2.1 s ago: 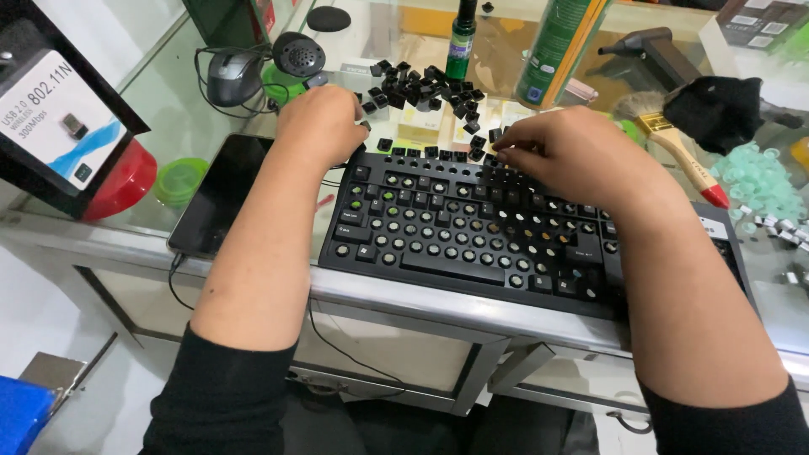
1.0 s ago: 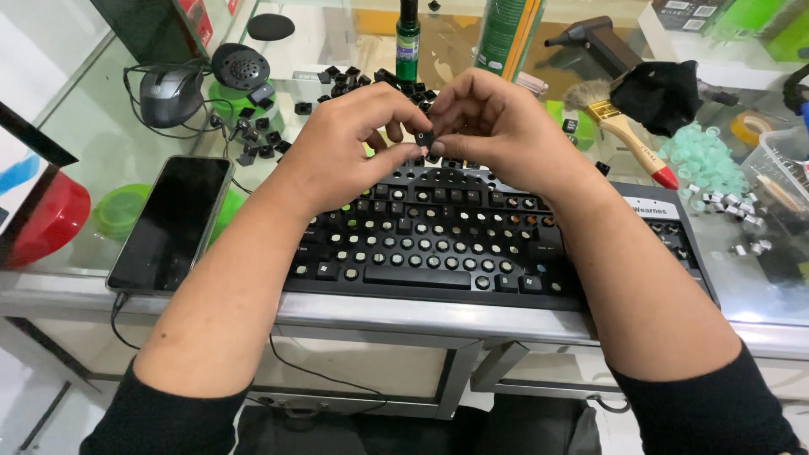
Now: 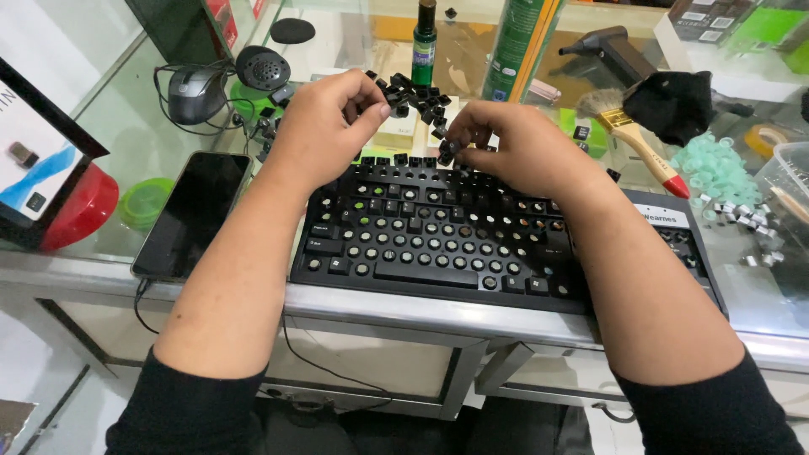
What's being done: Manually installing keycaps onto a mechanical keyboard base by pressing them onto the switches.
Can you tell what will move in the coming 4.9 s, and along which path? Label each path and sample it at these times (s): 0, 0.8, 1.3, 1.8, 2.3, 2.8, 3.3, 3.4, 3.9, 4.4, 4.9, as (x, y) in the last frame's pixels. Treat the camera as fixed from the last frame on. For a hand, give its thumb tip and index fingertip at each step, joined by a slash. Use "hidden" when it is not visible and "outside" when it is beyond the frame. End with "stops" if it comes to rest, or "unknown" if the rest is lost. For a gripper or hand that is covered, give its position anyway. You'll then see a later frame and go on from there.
black keycap: (447, 149) (428, 144) (476, 109) (469, 117) (466, 122) (461, 134) (422, 111) (411, 123) (424, 144) stops
left hand: (385, 111)/(378, 113) (414, 150)/(424, 137) (442, 190)/(432, 218) (439, 196)/(437, 224) (438, 201)/(433, 231) (451, 201)/(445, 207) (419, 117)/(420, 97) (409, 122)/(412, 116) (421, 125)/(416, 119) (406, 158)/(404, 147) (406, 133)/(408, 140)
right hand: (463, 157)/(452, 144) (433, 154)/(436, 136) (483, 119)/(478, 106) (475, 126)/(471, 114) (468, 130)/(467, 118) (466, 144)/(464, 131) (446, 136)/(451, 109) (470, 102)/(474, 88) (488, 105)/(481, 96) (484, 110)/(478, 101) (476, 114)/(467, 101)

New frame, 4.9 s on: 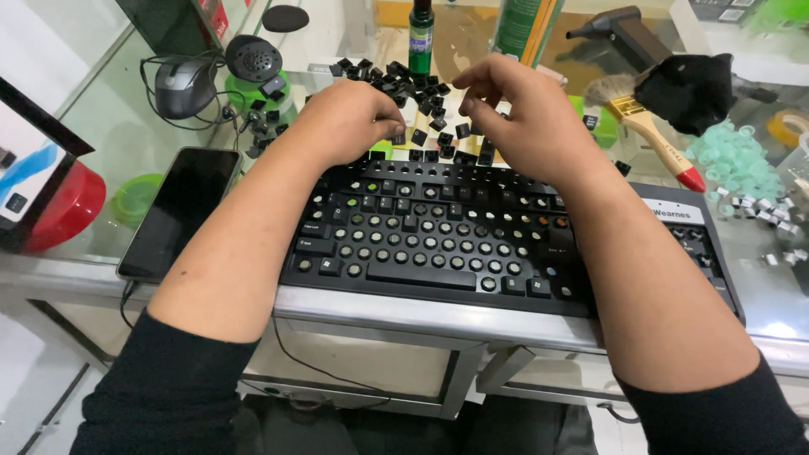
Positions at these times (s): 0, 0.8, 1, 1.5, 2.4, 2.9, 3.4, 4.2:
black keycap: hidden (555, 92) (575, 101) (569, 108) hidden hidden (573, 109) (573, 109)
black keycap: hidden hidden hidden hidden (384, 145) (385, 150) (426, 119) hidden
left hand: (399, 125)/(401, 132) (377, 99)/(373, 95) (383, 105)/(379, 105) (350, 124)/(365, 123) (372, 122)/(364, 136) (388, 150)/(398, 151) (419, 112)/(434, 104) (408, 129)/(416, 122)
right hand: (471, 104)/(461, 90) (561, 95)/(559, 91) (586, 101)/(582, 100) (577, 98)/(576, 103) (485, 104)/(482, 96) (468, 119)/(461, 109) (431, 142)/(444, 112) (709, 99)/(727, 79)

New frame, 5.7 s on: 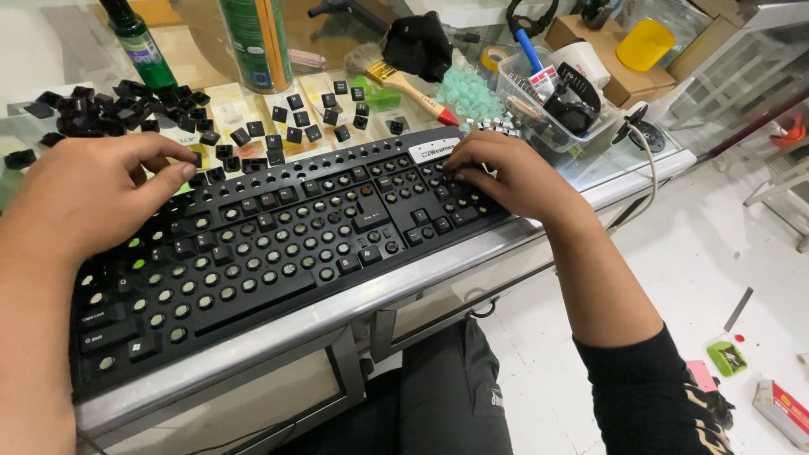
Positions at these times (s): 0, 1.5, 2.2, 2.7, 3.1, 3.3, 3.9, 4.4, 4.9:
black keycap: hidden hidden (172, 151) (270, 149) (307, 165) (337, 156) (343, 171) (346, 179) hidden
left hand: (179, 172)/(190, 166) (124, 186)/(155, 174) (158, 143)/(139, 117) (174, 180)/(181, 173) (164, 179)/(183, 173) (161, 176)/(177, 171) (165, 175)/(179, 170) (159, 158)/(165, 155) (74, 203)/(118, 186)
right hand: (460, 175)/(450, 169) (230, 129)/(224, 128) (185, 158)/(146, 124) (294, 152)/(281, 145) (330, 163)/(308, 145) (349, 162)/(335, 148) (354, 175)/(348, 167) (361, 178)/(352, 173) (316, 149)/(313, 142)

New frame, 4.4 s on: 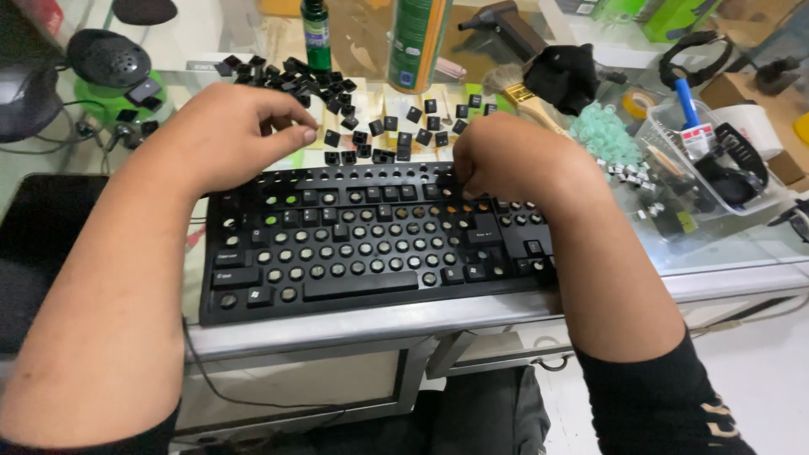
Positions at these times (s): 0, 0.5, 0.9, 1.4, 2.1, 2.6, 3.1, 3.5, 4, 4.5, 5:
black keycap: hidden (246, 161) (310, 128) (370, 155) (383, 152) (389, 154) (410, 170) (407, 177) (400, 177) (388, 196) (362, 207)
left hand: (307, 131)/(309, 130) (226, 155)/(261, 148) (299, 120)/(321, 124) (363, 138)/(369, 118) (371, 148)/(370, 128) (352, 137)/(339, 124) (326, 148)/(334, 143) (323, 147)/(331, 143) (325, 147)/(331, 142) (322, 146)/(329, 140) (334, 148)/(333, 147)
right hand: (476, 194)/(466, 187) (444, 155)/(439, 148) (395, 160)/(387, 129) (366, 161)/(363, 133) (377, 173)/(388, 135) (399, 168)/(390, 153) (421, 175)/(414, 161) (419, 181)/(413, 164) (411, 187)/(398, 169) (398, 203)/(390, 190) (371, 216)/(359, 205)

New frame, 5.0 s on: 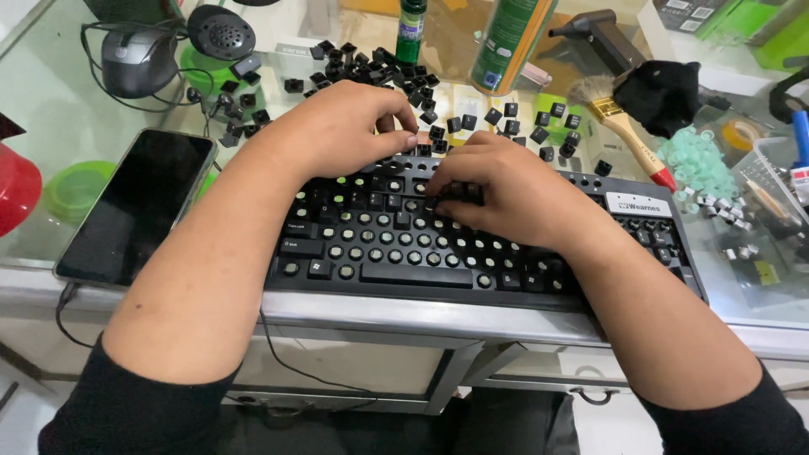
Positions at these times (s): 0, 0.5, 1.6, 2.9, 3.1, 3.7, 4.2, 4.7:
black keycap: hidden hidden hidden (448, 138) (454, 137) (455, 133) (416, 223) (417, 223)
left hand: (413, 139)/(411, 139) (387, 114)/(388, 112) (326, 53)/(331, 57) (443, 130)/(451, 135) (448, 136)/(461, 131) (443, 145)/(452, 122) (388, 100)/(403, 89) (387, 102)/(398, 94)
right hand: (438, 211)/(429, 198) (437, 215)/(440, 205) (438, 214)/(433, 206) (444, 166)/(464, 131) (450, 156)/(475, 139) (461, 140)/(462, 121) (426, 230)/(419, 217) (424, 228)/(427, 220)

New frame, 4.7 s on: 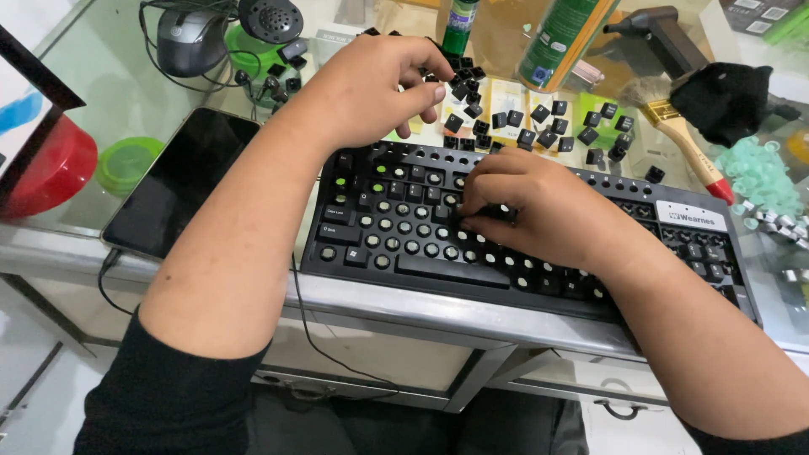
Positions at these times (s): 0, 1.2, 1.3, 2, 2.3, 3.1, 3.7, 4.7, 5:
black keycap: hidden hidden hidden hidden (375, 87) (427, 119) (456, 128) (491, 129) (502, 125)
left hand: (438, 91)/(449, 84) (274, 50)/(302, 50) (279, 89)/(298, 84) (290, 80)/(304, 69) (368, 91)/(370, 91) (421, 102)/(413, 91) (444, 138)/(449, 137) (484, 118)/(501, 111) (495, 122)/(509, 96)
right hand: (465, 223)/(469, 216) (486, 182)/(482, 175) (486, 180)/(480, 171) (508, 165)/(499, 164) (513, 164)/(509, 164) (513, 167)/(506, 167) (507, 161)/(477, 152) (505, 141)/(495, 119) (502, 146)/(496, 93)

